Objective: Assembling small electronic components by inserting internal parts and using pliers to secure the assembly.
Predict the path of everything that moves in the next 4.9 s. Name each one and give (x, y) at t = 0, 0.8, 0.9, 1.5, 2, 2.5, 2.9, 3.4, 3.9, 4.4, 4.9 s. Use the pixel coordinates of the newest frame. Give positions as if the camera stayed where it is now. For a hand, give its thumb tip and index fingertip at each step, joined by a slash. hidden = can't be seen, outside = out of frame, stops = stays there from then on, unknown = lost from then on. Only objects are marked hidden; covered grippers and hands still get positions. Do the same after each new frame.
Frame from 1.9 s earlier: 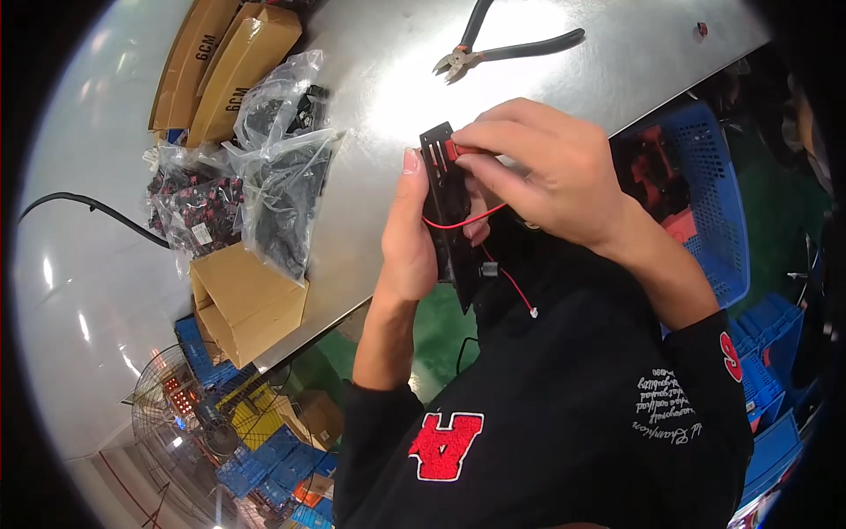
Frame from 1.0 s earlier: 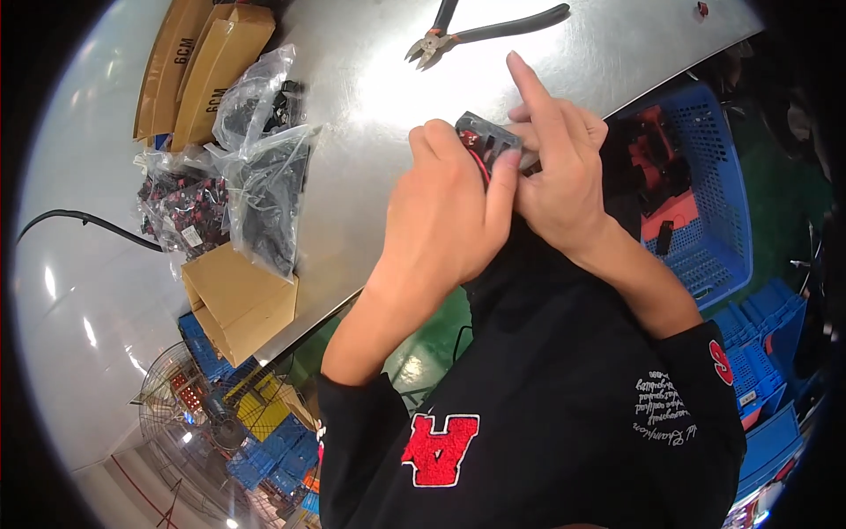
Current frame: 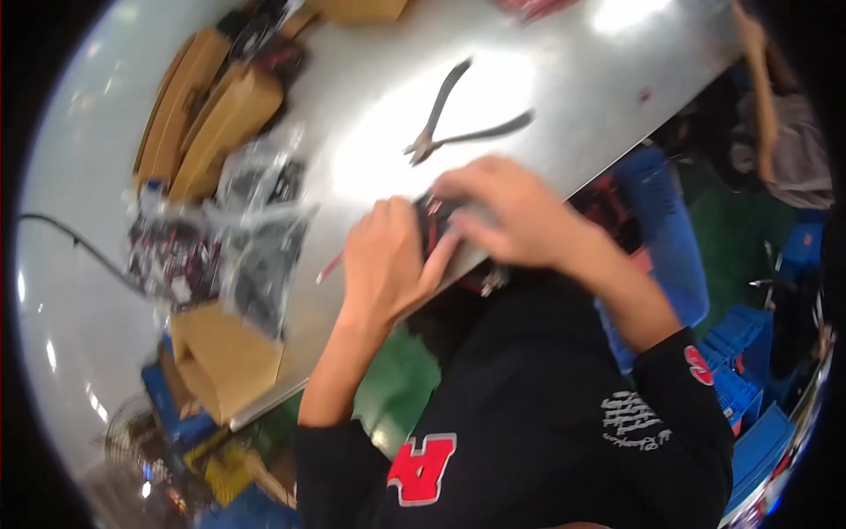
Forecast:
black panel with speaker and red wires: (428, 230) (429, 261) (429, 260) (423, 256) (427, 246) (429, 226) (428, 244) (420, 269) (423, 268) (427, 252) (432, 224)
handful of small red clips: hidden hidden hidden hidden hidden hidden hidden hidden outside outside (514, 29)
left hand: (456, 234)/(411, 226) (458, 277)/(414, 244) (458, 279)/(414, 244) (456, 273)/(410, 243) (460, 259)/(413, 236) (459, 233)/(413, 223) (458, 257)/(412, 238) (457, 275)/(410, 245) (457, 281)/(408, 251) (458, 263)/(408, 243) (465, 236)/(417, 224)
right hand: (468, 220)/(443, 184) outside outside outside outside (563, 41)/(567, 34) outside outside outside outside (510, 39)/(515, 26)

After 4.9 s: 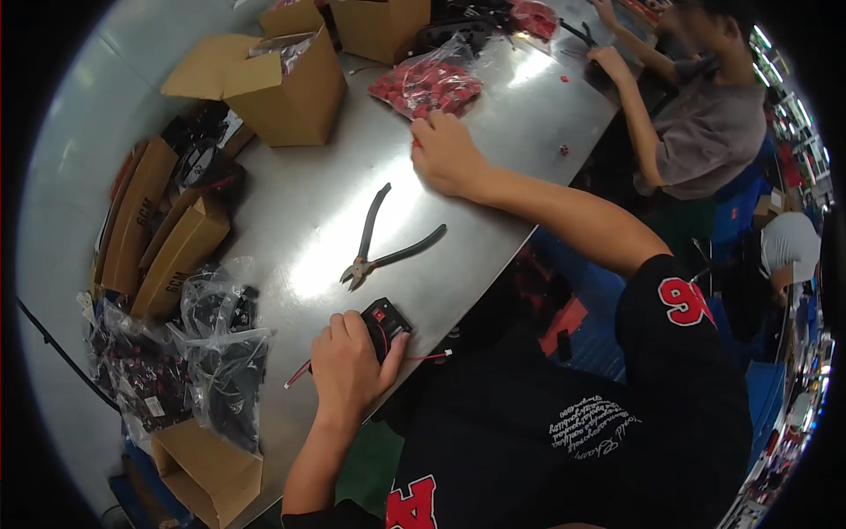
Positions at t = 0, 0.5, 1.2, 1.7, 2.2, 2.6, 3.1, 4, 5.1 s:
black panel with speaker and red wires: (374, 332) (373, 332) (369, 322) (376, 326) (376, 323) (382, 328) (386, 330) (392, 328) (387, 322)
black-handled cutting pliers: (365, 266) (365, 266) (365, 266) (365, 266) (365, 266) (365, 266) (365, 266) (365, 266) (367, 221)
handful of small red clips: (419, 139) (430, 153) stops
small red square clip: (564, 78) (564, 78) (564, 78) (564, 78) (477, 119) (429, 267) (401, 308) (405, 303) (395, 297)
right hand: (417, 146)/(420, 132) (540, 77)/(551, 76) (562, 151)/(568, 133) (388, 43)/(399, 35) (470, 122)/(472, 110) (421, 283)/(408, 268) (395, 312)/(381, 304) (410, 313)/(389, 309) (347, 197)/(363, 184)

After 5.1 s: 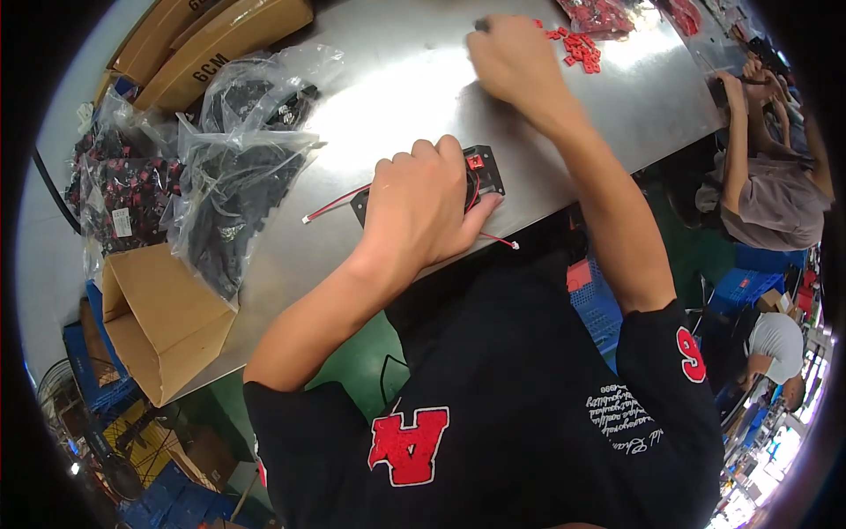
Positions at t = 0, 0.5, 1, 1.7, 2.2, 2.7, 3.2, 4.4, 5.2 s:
black panel with speaker and red wires: (468, 180) (471, 183) (474, 184) (476, 185) (473, 187) (356, 193) (469, 181) (478, 182) (475, 184)
black-handled cutting pliers: (478, 73) (511, 138) (500, 147) (500, 149) (514, 160) (538, 184) (493, 131) (476, 156) (449, 175)
right hand: (474, 39)/(489, 39) (667, 52)/(557, 6) (676, 67)/(574, 12) (684, 79)/(577, 24) (655, 131)/(567, 108) (543, 111)/(517, 95) (614, 16)/outside (607, 57)/(475, 13) (602, 147)/(414, 99)

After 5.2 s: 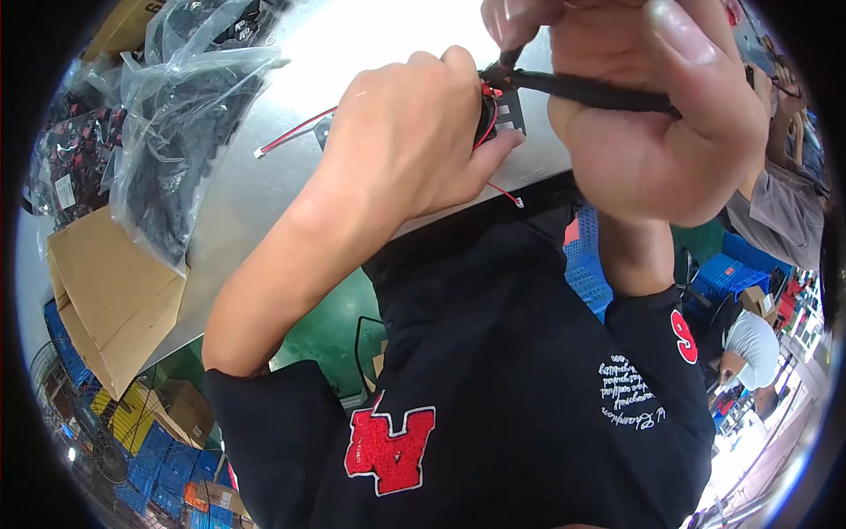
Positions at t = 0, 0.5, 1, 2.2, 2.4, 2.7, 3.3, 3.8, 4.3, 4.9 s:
black panel with speaker and red wires: (485, 119) (491, 121) (486, 120) (498, 117) (496, 115) (495, 115) (492, 120) (472, 99) (639, 213) hidden
black-handled cutting pliers: (506, 75) (538, 64) (562, 56) (563, 84) (595, 82) (570, 97) (547, 70) (570, 46) (559, 24) (559, 24)
small red square clip: (490, 91) (491, 93) (493, 95) (504, 96) (503, 91) (500, 90) (496, 89) (477, 72) hidden hidden
left hand: (500, 130)/(440, 100) (513, 130)/(464, 106) (512, 139)/(438, 104) (519, 137)/(446, 100) (521, 134)/(447, 98) (522, 135)/(446, 100) (514, 137)/(449, 101) (495, 121)/(444, 101) (634, 251)/(670, 172) (508, 150)/(496, 133)

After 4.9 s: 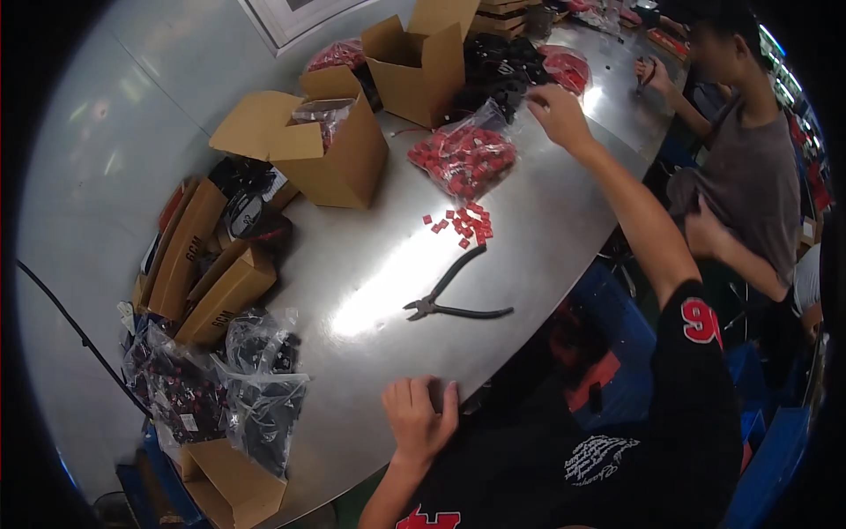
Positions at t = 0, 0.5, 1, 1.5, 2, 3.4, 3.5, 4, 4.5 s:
black panel with speaker and red wires: hidden (509, 47) (379, 369) (375, 382) (391, 393) (406, 421) (410, 420) (422, 426) (401, 420)
red push-button switch: hidden hidden hidden hidden hidden (415, 399) (421, 397) (442, 401) hidden
left hand: (452, 386)/(437, 383) (448, 388)/(436, 383) (349, 351)/(398, 353) (383, 404)/(351, 366) (398, 411)/(368, 383) (414, 430)/(370, 392) (418, 433)/(381, 393) (450, 427)/(403, 409) (427, 448)/(367, 436)
right hand: (534, 105)/(534, 97) (517, 54)/(503, 32) (427, 400)/(408, 418) (500, 160)/(499, 152) (501, 136)/(496, 127) (420, 408)/(405, 388) (424, 409)/(409, 388) (445, 407)/(416, 395) (436, 402)/(405, 407)

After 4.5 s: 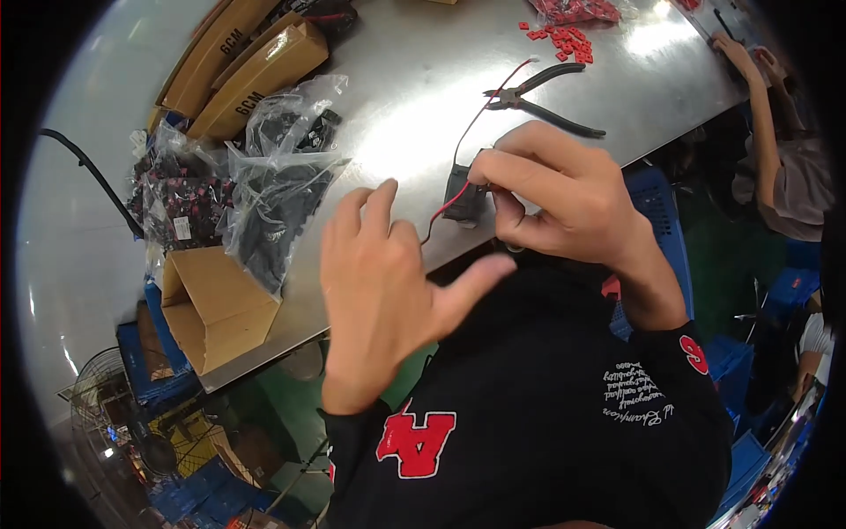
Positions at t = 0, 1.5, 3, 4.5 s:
black panel with speaker and red wires: (467, 198) (440, 213) (448, 224) (458, 232)
red push-button switch: hidden (471, 184) (474, 194) (482, 199)
left hand: (480, 257)/(408, 222) (465, 252)/(476, 200) (473, 242)/(471, 212) (477, 245)/(481, 221)
right hand: (514, 189)/(483, 173) (476, 201)/(471, 182) (497, 201)/(487, 184) (496, 208)/(497, 183)

